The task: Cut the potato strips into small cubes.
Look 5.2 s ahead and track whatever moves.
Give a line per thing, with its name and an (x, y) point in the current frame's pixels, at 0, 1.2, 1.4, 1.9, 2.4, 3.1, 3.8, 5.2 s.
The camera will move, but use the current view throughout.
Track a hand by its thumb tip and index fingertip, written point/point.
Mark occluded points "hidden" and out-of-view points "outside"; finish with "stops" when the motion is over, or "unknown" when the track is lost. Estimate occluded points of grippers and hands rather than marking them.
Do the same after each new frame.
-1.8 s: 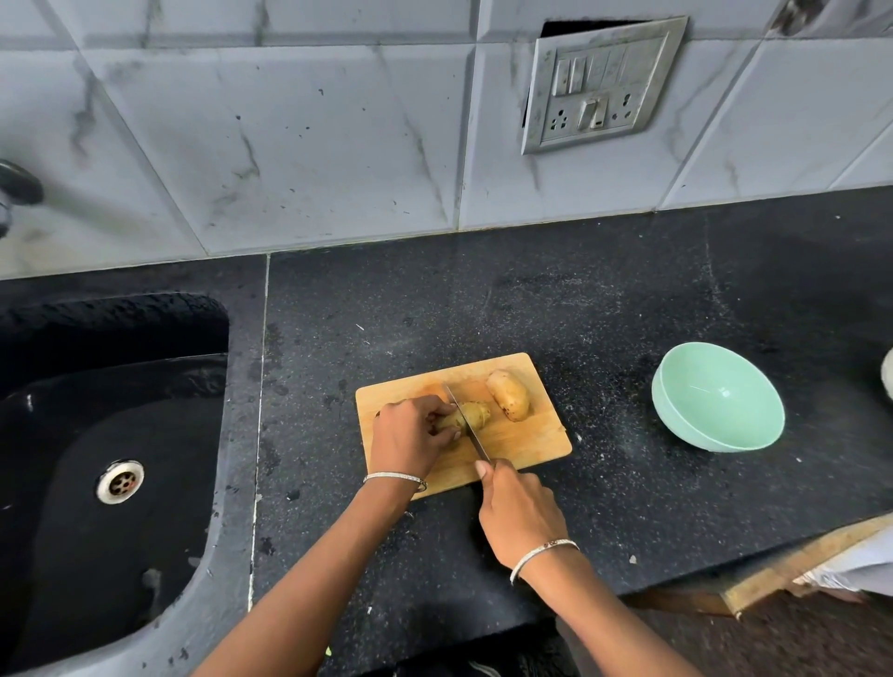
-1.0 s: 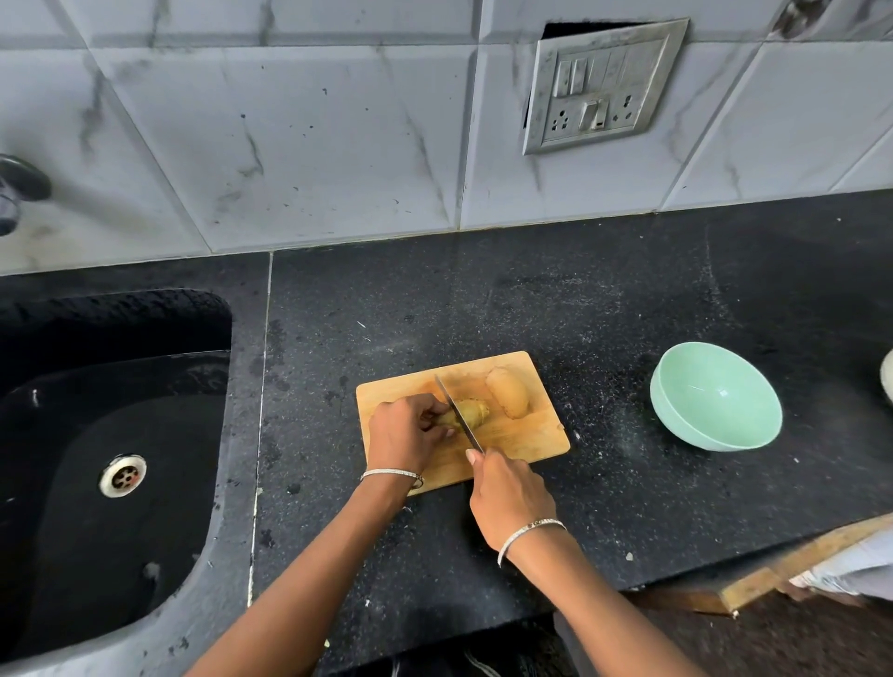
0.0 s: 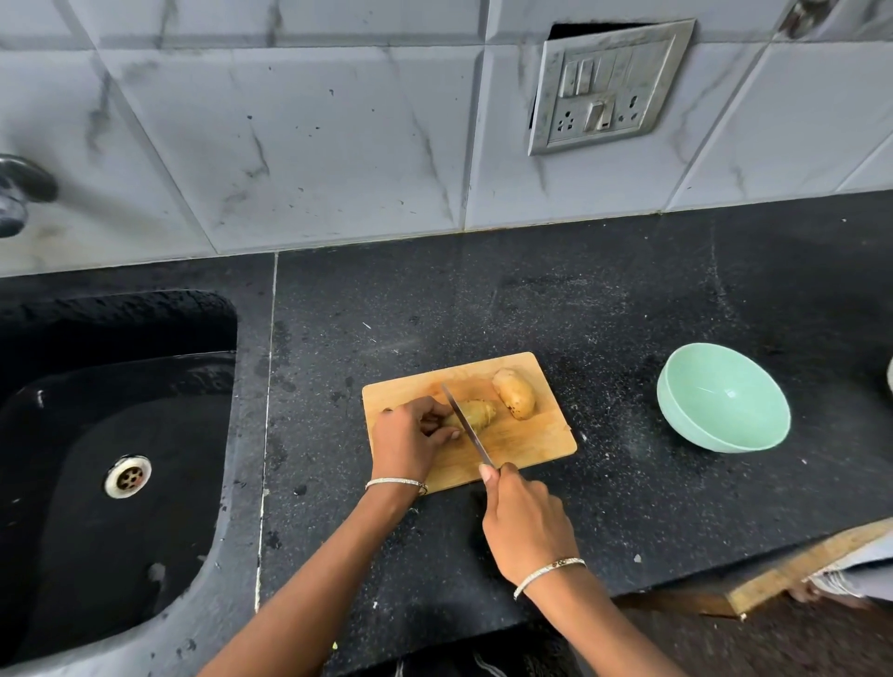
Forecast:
steel kitchen knife: (473, 434) (473, 433) (465, 435) (462, 434) (466, 444) (457, 437) (451, 443) (446, 438)
bunch of cut potato strips: (448, 422) (447, 422) (443, 424) (444, 424) (443, 423) (439, 426) hidden (428, 424)
left hand: (459, 434)/(452, 417) (452, 436)/(449, 417) (451, 432)/(445, 418) (445, 429)/(445, 418) (449, 431)/(444, 416) (441, 427)/(441, 420) (431, 424)/(433, 421) (420, 428)/(426, 417)
right hand: (488, 463)/(495, 482) (487, 458)/(494, 477) (479, 464)/(489, 480) (467, 459)/(479, 478) (479, 471)/(485, 489) (465, 461)/(480, 475) (464, 459)/(471, 508) (458, 463)/(457, 495)

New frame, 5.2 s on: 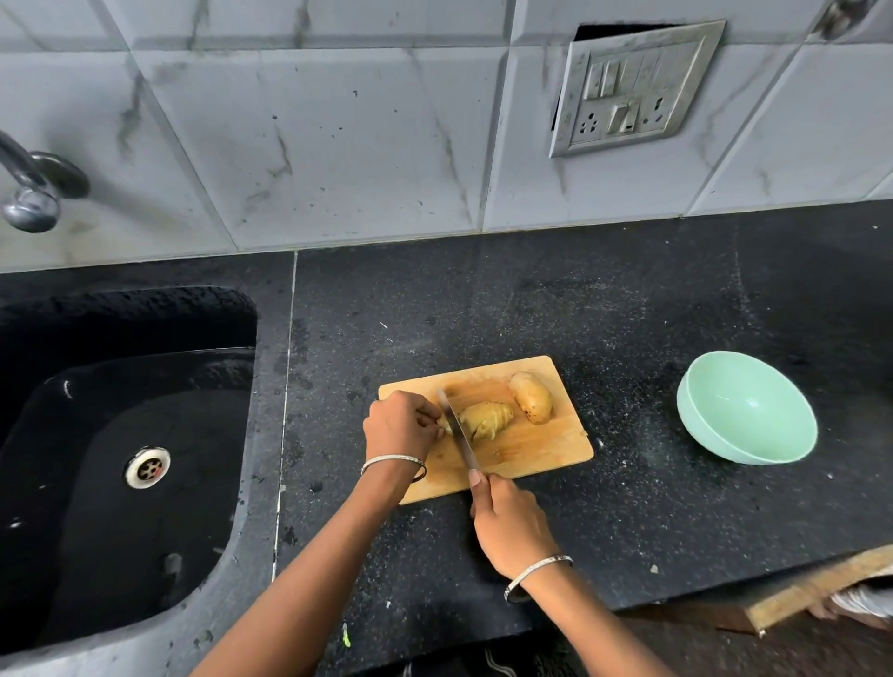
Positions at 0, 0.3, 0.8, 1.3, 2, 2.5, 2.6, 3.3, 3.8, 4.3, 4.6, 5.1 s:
right hand: (474, 465)/(472, 498) (480, 460)/(477, 492) (478, 477)/(477, 499) (469, 474)/(470, 499) (480, 469)/(478, 494) (479, 478)/(477, 503) (476, 480)/(473, 502) (461, 471)/(461, 497) (457, 470)/(468, 481) (495, 475)/(493, 499) (491, 481)/(491, 508) (474, 480)/(476, 503)

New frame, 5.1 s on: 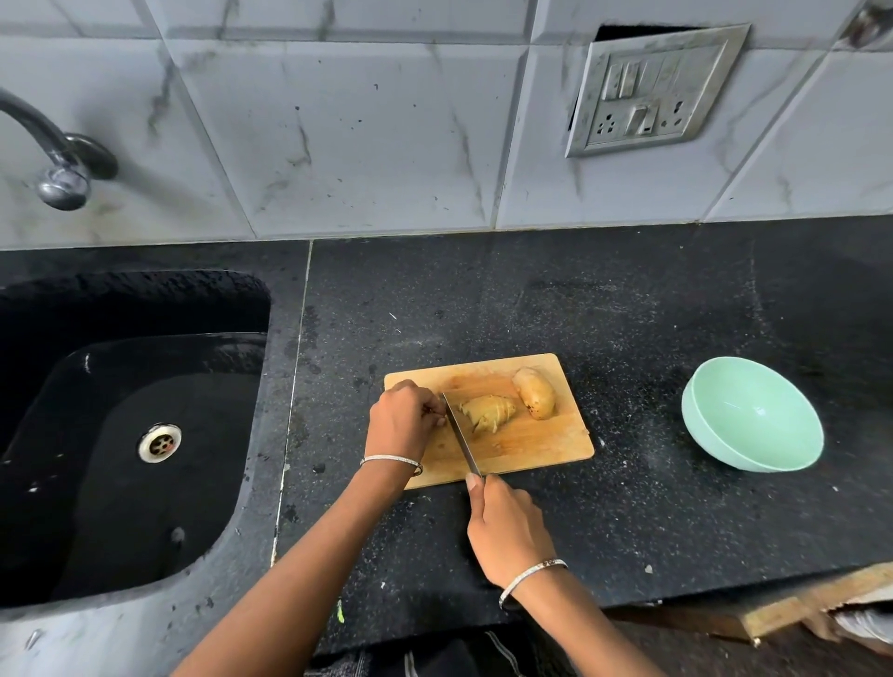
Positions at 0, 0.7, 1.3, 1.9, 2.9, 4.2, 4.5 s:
steel kitchen knife: (462, 441) (475, 432) (456, 438) (499, 429) (499, 425) (478, 431) (476, 433)
bunch of cut potato strips: (440, 416) (435, 410) (421, 424) hidden hidden hidden hidden
left hand: (435, 413)/(441, 412) (449, 418)/(440, 392) (427, 413)/(414, 415) (484, 426)/(474, 404) (467, 428)/(456, 415) (464, 431)/(457, 413) (459, 429)/(455, 412)
right hand: (473, 470)/(474, 493) (487, 465)/(487, 492) (469, 469)/(470, 496) (515, 464)/(509, 490) (518, 464)/(514, 488) (491, 464)/(492, 491) (489, 467)/(490, 497)

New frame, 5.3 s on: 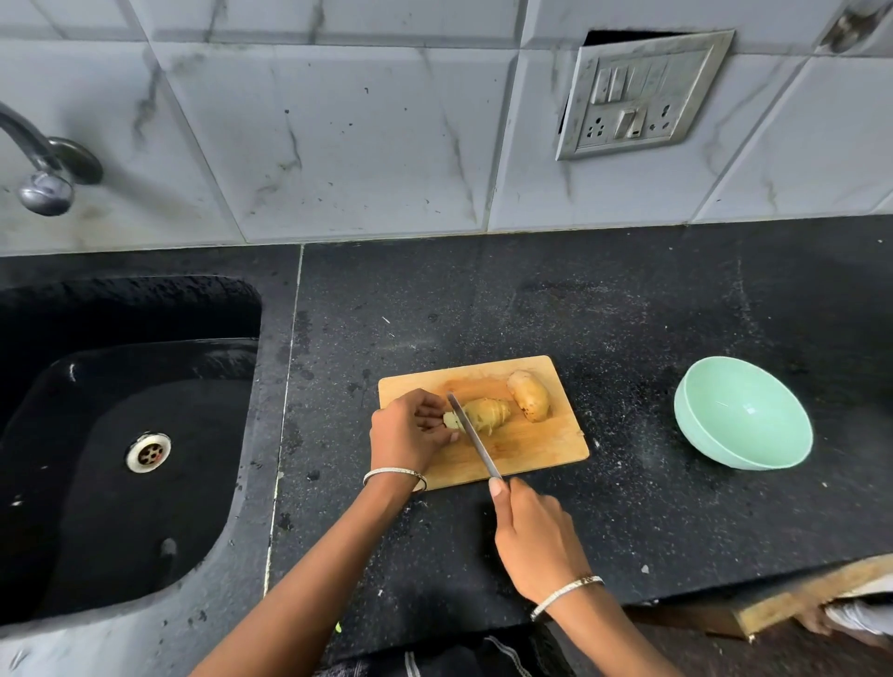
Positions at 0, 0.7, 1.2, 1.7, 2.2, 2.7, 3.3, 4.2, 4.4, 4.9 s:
steel kitchen knife: (477, 442) (465, 447) (462, 443) (489, 446) (496, 463) (496, 459) (490, 457) (494, 454) (489, 447) (475, 450)
left hand: (458, 440)/(447, 411) (446, 433)/(442, 416) (446, 430)/(443, 415) (428, 418)/(436, 405) (455, 424)/(456, 412) (415, 411)/(434, 410) (444, 401)/(455, 397) (444, 410)/(440, 410) (443, 409)/(441, 399) (437, 407)/(439, 402)
right hand: (496, 477)/(497, 506) (472, 476)/(481, 491) (468, 473)/(477, 491) (511, 483)/(518, 517) (519, 502)/(529, 508) (520, 495)/(526, 506) (514, 497)/(518, 515) (517, 495)/(526, 528) (510, 487)/(516, 521) (495, 483)/(502, 518)

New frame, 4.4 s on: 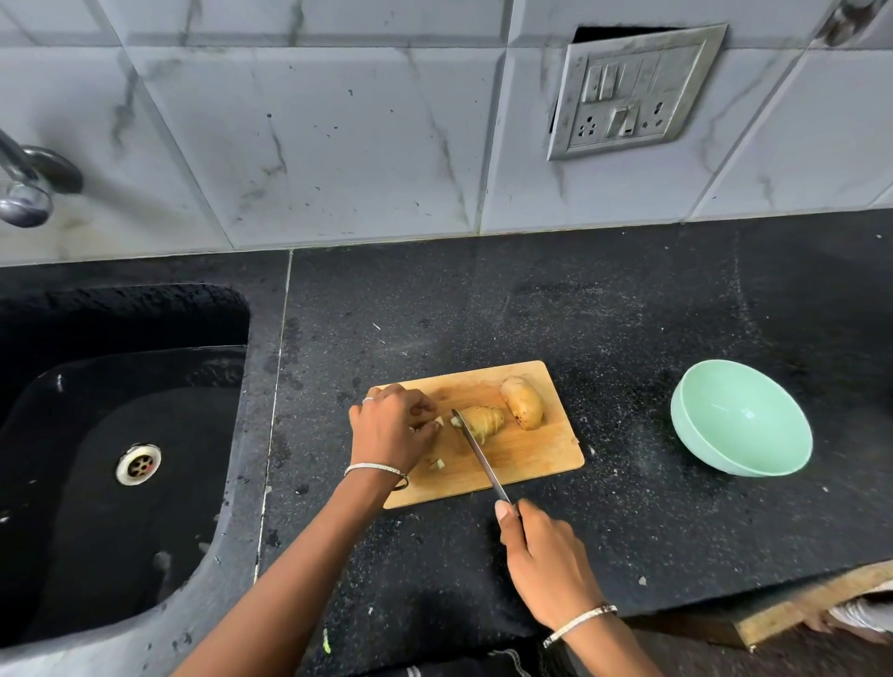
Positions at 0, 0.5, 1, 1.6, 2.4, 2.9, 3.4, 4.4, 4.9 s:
steel kitchen knife: (481, 458) (467, 461) (464, 461) (472, 460) (460, 460) (501, 433) (495, 441) (494, 444) (474, 448)
small potato slice: (444, 422) (441, 424) (439, 426) (441, 428) (426, 431) (421, 435) hidden hidden hidden
left hand: (435, 418)/(432, 408) (428, 416)/(431, 411) (427, 414)/(430, 415) (429, 414)/(435, 402) (428, 438)/(435, 417) (424, 418)/(422, 416) (479, 438)/(464, 411) (466, 437)/(451, 421) (464, 437)/(449, 405)
right hand: (502, 500)/(510, 534) (487, 496)/(495, 531) (476, 496)/(486, 522) (492, 492)/(508, 528) (483, 489)/(492, 536) (516, 469)/(516, 512) (509, 481)/(509, 520) (513, 482)/(514, 519) (490, 488)/(496, 517)

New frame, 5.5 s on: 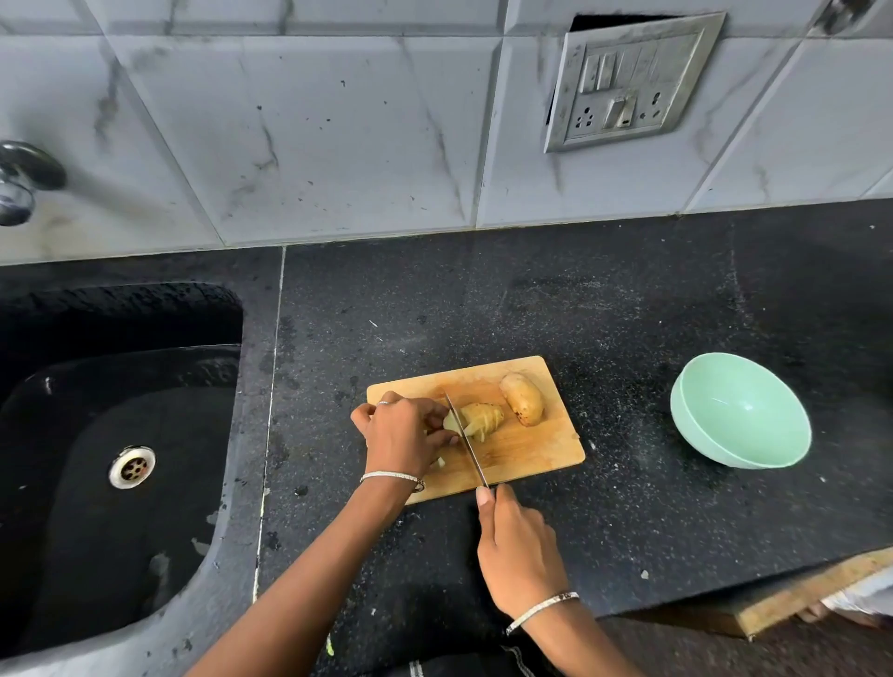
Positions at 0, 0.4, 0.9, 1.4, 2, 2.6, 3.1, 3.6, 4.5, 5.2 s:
steel kitchen knife: (469, 444) (469, 445) (468, 443) (484, 449) (464, 450) (478, 465) (475, 457) (469, 454) (465, 453) (504, 434)
left hand: (460, 427)/(448, 407) (460, 428)/(450, 404) (456, 425)/(449, 407) (458, 429)/(445, 407) (445, 424)/(442, 413) (439, 424)/(433, 405) (434, 415)/(439, 395) (440, 423)/(433, 404) (442, 423)/(436, 411) (475, 431)/(463, 407)
right hand: (482, 486)/(485, 508) (482, 486)/(482, 513) (478, 475)/(481, 498) (507, 492)/(511, 528) (475, 489)/(482, 507) (503, 498)/(513, 540) (499, 494)/(504, 534) (488, 492)/(491, 522) (479, 489)/(484, 517) (527, 479)/(529, 521)

